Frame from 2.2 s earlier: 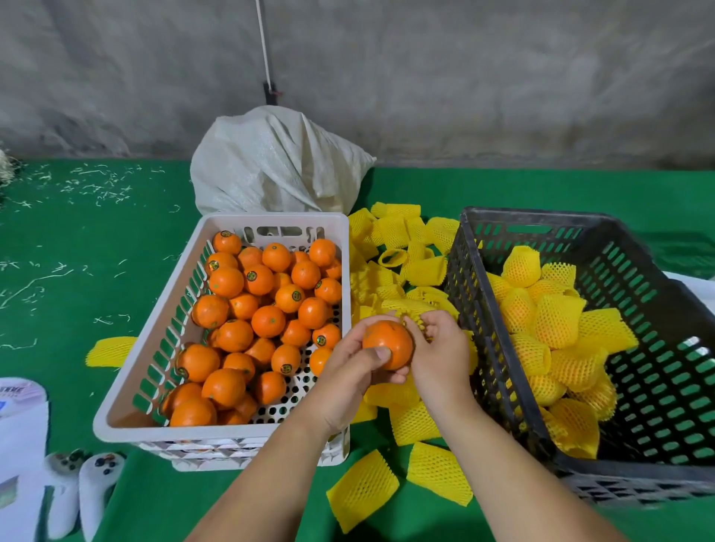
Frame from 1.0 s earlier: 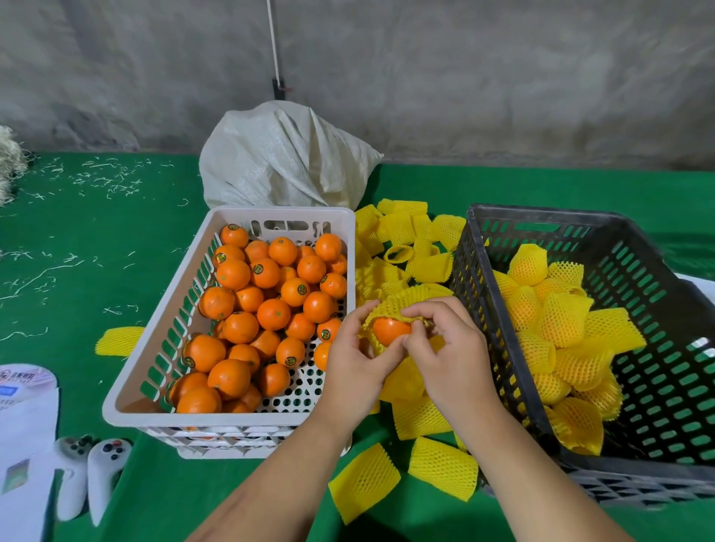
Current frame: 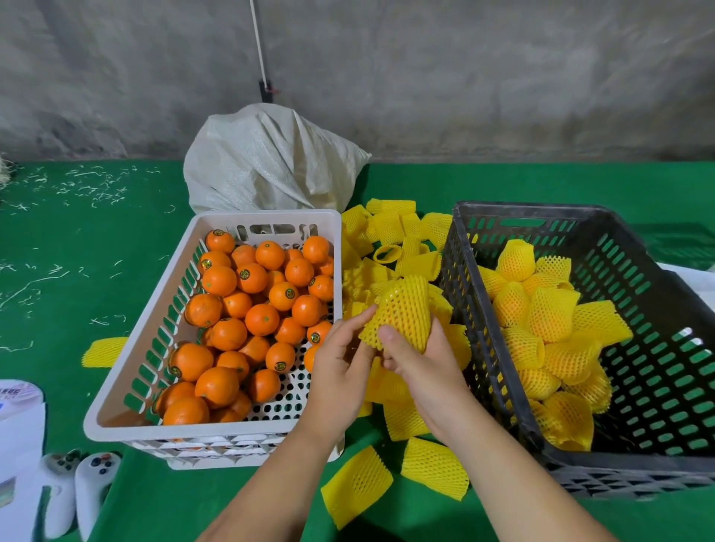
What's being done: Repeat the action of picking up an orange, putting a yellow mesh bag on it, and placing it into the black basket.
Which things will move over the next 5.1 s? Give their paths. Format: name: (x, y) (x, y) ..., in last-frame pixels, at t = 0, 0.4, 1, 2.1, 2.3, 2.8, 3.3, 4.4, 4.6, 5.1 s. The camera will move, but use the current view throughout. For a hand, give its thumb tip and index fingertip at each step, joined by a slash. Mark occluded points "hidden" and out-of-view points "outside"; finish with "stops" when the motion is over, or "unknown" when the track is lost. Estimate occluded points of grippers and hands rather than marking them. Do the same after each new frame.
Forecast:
orange: (399, 321) (515, 277) hidden hidden hidden hidden hidden hidden hidden hidden
yellow foam mesh sleeve: (400, 315) (520, 272) hidden hidden hidden hidden hidden hidden hidden hidden
orange: hidden hidden hidden (343, 326) (352, 334) (377, 341) (385, 340) (364, 329) (377, 328) (365, 329)
yellow foam mesh sleeve: hidden hidden hidden (380, 315) (398, 323) (402, 311) (409, 321) (372, 309) (384, 306) (368, 324)
left hand: (366, 336)/(373, 301) (370, 326)/(377, 312) (322, 331)/(322, 292) (351, 321)/(332, 295) (349, 326)/(349, 306) (369, 330)/(379, 317) (382, 343)/(380, 317) (371, 353)/(361, 307) (390, 345)/(363, 310) (382, 348)/(358, 301)
right hand: (387, 320)/(398, 300) (479, 285)/(511, 280) (383, 342)/(374, 322) (371, 319)/(379, 309) (389, 318)/(380, 323) (410, 318)/(412, 318) (405, 322)/(409, 316) (376, 353)/(379, 335) (396, 341)/(394, 326) (376, 363)/(383, 321)

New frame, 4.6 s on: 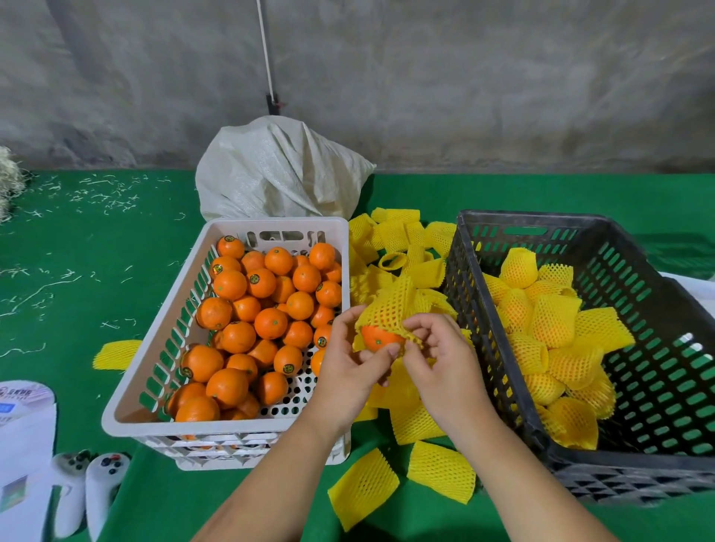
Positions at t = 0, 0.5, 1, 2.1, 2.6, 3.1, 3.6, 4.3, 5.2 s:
orange: (383, 332) (371, 333) (372, 323) hidden (522, 314) stops
yellow foam mesh sleeve: (390, 311) (374, 328) (373, 320) (524, 315) stops
orange: (322, 362) (322, 362) (322, 362) (322, 362) (322, 362) (329, 371) (314, 305) (397, 347) (373, 340)
yellow foam mesh sleeve: hidden hidden hidden (404, 378) (404, 378) (393, 332) (390, 313) (410, 312) (396, 307)
left hand: (398, 346)/(372, 312) (390, 348)/(367, 303) (383, 333)/(363, 301) (395, 347)/(402, 323) (323, 352)/(334, 317) (322, 381)/(324, 348) (334, 313)/(301, 284) (395, 316)/(402, 324) (375, 321)/(360, 295)
right hand: (404, 342)/(403, 326) (385, 363)/(393, 321) (406, 334)/(411, 309) (459, 302)/(493, 261) (395, 404)/(396, 372) (415, 313)/(413, 301) (409, 309)/(413, 295) (412, 332)/(413, 317) (411, 327)/(407, 321)

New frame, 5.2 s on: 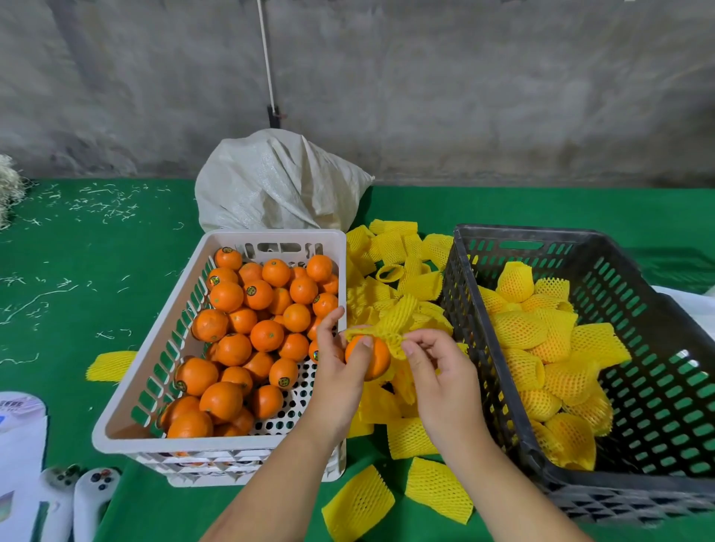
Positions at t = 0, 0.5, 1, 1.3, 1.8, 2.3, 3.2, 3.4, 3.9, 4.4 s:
orange: (368, 356) (375, 351) (365, 347) (375, 343) (360, 333) (371, 328) hidden hidden hidden hidden
yellow foam mesh sleeve: (391, 324) (387, 318) (381, 319) (378, 314) (367, 324) (374, 321) hidden hidden hidden hidden
left hand: (370, 337)/(356, 311) (393, 362)/(377, 321) (378, 338)/(363, 322) (389, 357)/(370, 314) (369, 346)/(354, 323) (378, 347)/(363, 318) (381, 353)/(376, 325) (377, 353)/(365, 320) (311, 341)/(316, 317) (288, 340)/(296, 299)
right hand: (406, 343)/(402, 338) (406, 333)/(394, 321) (402, 354)/(399, 337) (398, 342)/(387, 325) (379, 367)/(380, 340) (398, 353)/(384, 339) (496, 297)/(563, 286) (453, 313)/(483, 277) (405, 371)/(398, 351) (402, 357)/(399, 334)

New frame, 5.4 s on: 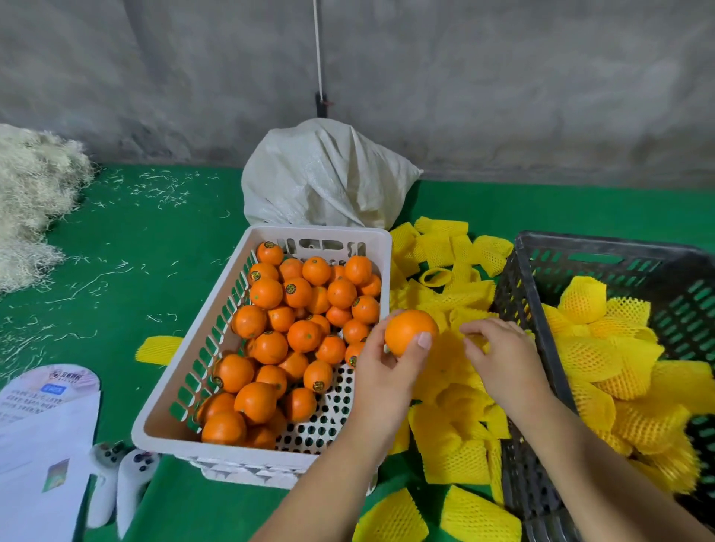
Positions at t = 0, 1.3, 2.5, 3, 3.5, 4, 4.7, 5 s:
orange: (411, 334) (422, 358) (433, 348) (416, 346) (461, 352) (634, 360) (682, 390) (682, 390)
yellow foam mesh sleeve: (469, 324) (443, 329) (431, 327) (415, 340) (459, 349) (623, 359) (696, 393) (696, 393)
left hand: (425, 334)/(409, 311) (456, 363)/(409, 323) (450, 369)/(412, 330) (437, 376)/(403, 327) (469, 404)/(430, 318) (359, 370)/(358, 333) (345, 388)/(352, 345) (320, 401)/(336, 361)
right hand: (464, 342)/(459, 331) (462, 349)/(459, 342) (449, 381)/(456, 332) (469, 357)/(452, 344) (452, 384)/(461, 326) (529, 324)/(550, 310) (436, 415)/(427, 381) (437, 410)/(438, 372)

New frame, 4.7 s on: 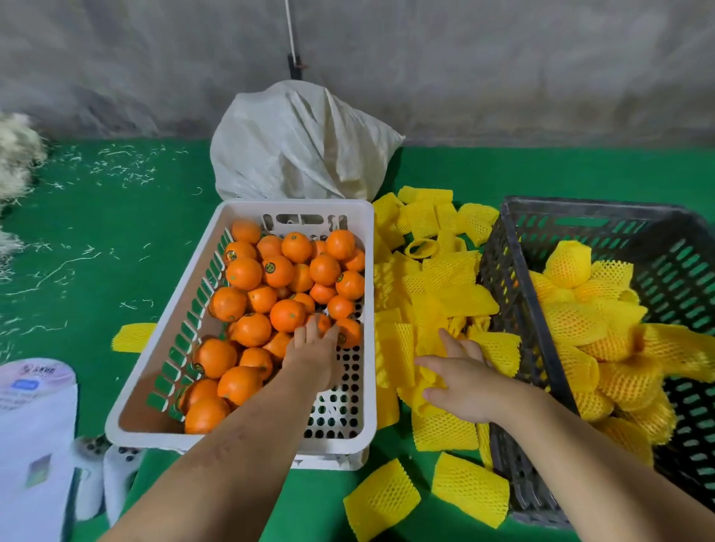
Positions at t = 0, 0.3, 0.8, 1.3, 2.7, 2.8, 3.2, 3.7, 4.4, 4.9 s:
orange: hidden hidden hidden (332, 311) (389, 321) (392, 324) (407, 318) (418, 329) (409, 315) (446, 322)
yellow foam mesh sleeve: hidden hidden (433, 347) (424, 323) (409, 298) (407, 299) (414, 294) (421, 306) (410, 309) (446, 317)
left hand: (333, 366)/(337, 322) (307, 380)/(322, 339) (304, 374)/(308, 343) (353, 311)/(324, 287) (417, 326)/(399, 304) (418, 334)/(399, 302) (437, 339)/(401, 307) (435, 354)/(416, 301) (417, 347)/(396, 303) (455, 371)/(425, 301)
right hand: (424, 388)/(414, 354) (425, 383)/(425, 345) (434, 333)/(428, 325) (456, 317)/(452, 302) (425, 346)/(424, 341) (423, 348)/(423, 335) (447, 330)/(439, 318) (449, 337)/(442, 305) (447, 349)/(439, 326) (422, 346)/(464, 298)

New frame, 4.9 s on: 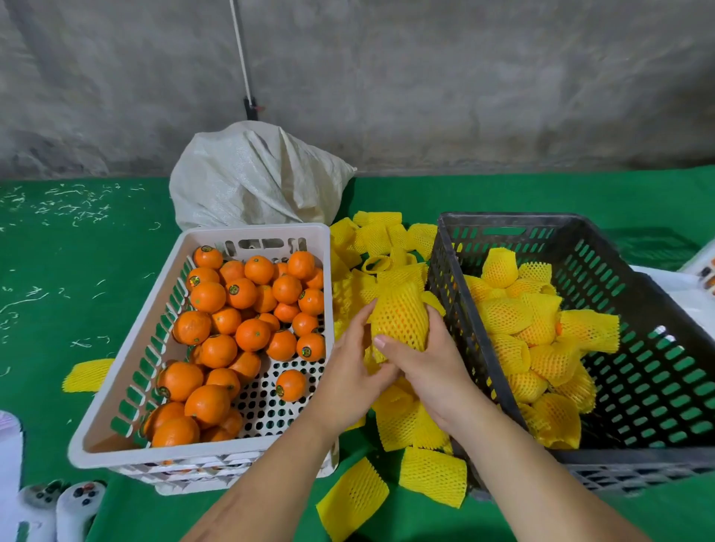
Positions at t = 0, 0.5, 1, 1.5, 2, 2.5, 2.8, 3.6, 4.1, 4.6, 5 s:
orange: (399, 322) (443, 300) (486, 278) stops
yellow foam mesh sleeve: (399, 318) (492, 275) stops
orange: hidden hidden hidden hidden hidden (287, 329) (381, 350) (384, 341) (391, 353) (357, 326) (377, 322)
yellow foam mesh sleeve: hidden hidden hidden hidden (404, 363) (379, 351) (405, 331) (409, 319) (380, 317) (386, 301) (387, 291)
left hand: (405, 357)/(376, 300) (377, 336)/(378, 308) (323, 350)/(344, 341) (249, 399)/(260, 356) (242, 414)/(238, 364) (295, 327)/(297, 331) (386, 325)/(394, 327) (405, 338)/(392, 310) (412, 353)/(406, 319) (376, 312)/(360, 295) (397, 330)/(366, 297)
right hand: (373, 334)/(408, 295) (465, 303)/(521, 276) (425, 391)/(425, 396) (405, 380)/(404, 356) (407, 363)/(398, 354) (392, 346)/(394, 337) (392, 324)/(402, 340) (401, 335)/(413, 334) (397, 334)/(401, 335) (393, 331)/(387, 318) (405, 318)/(401, 311)

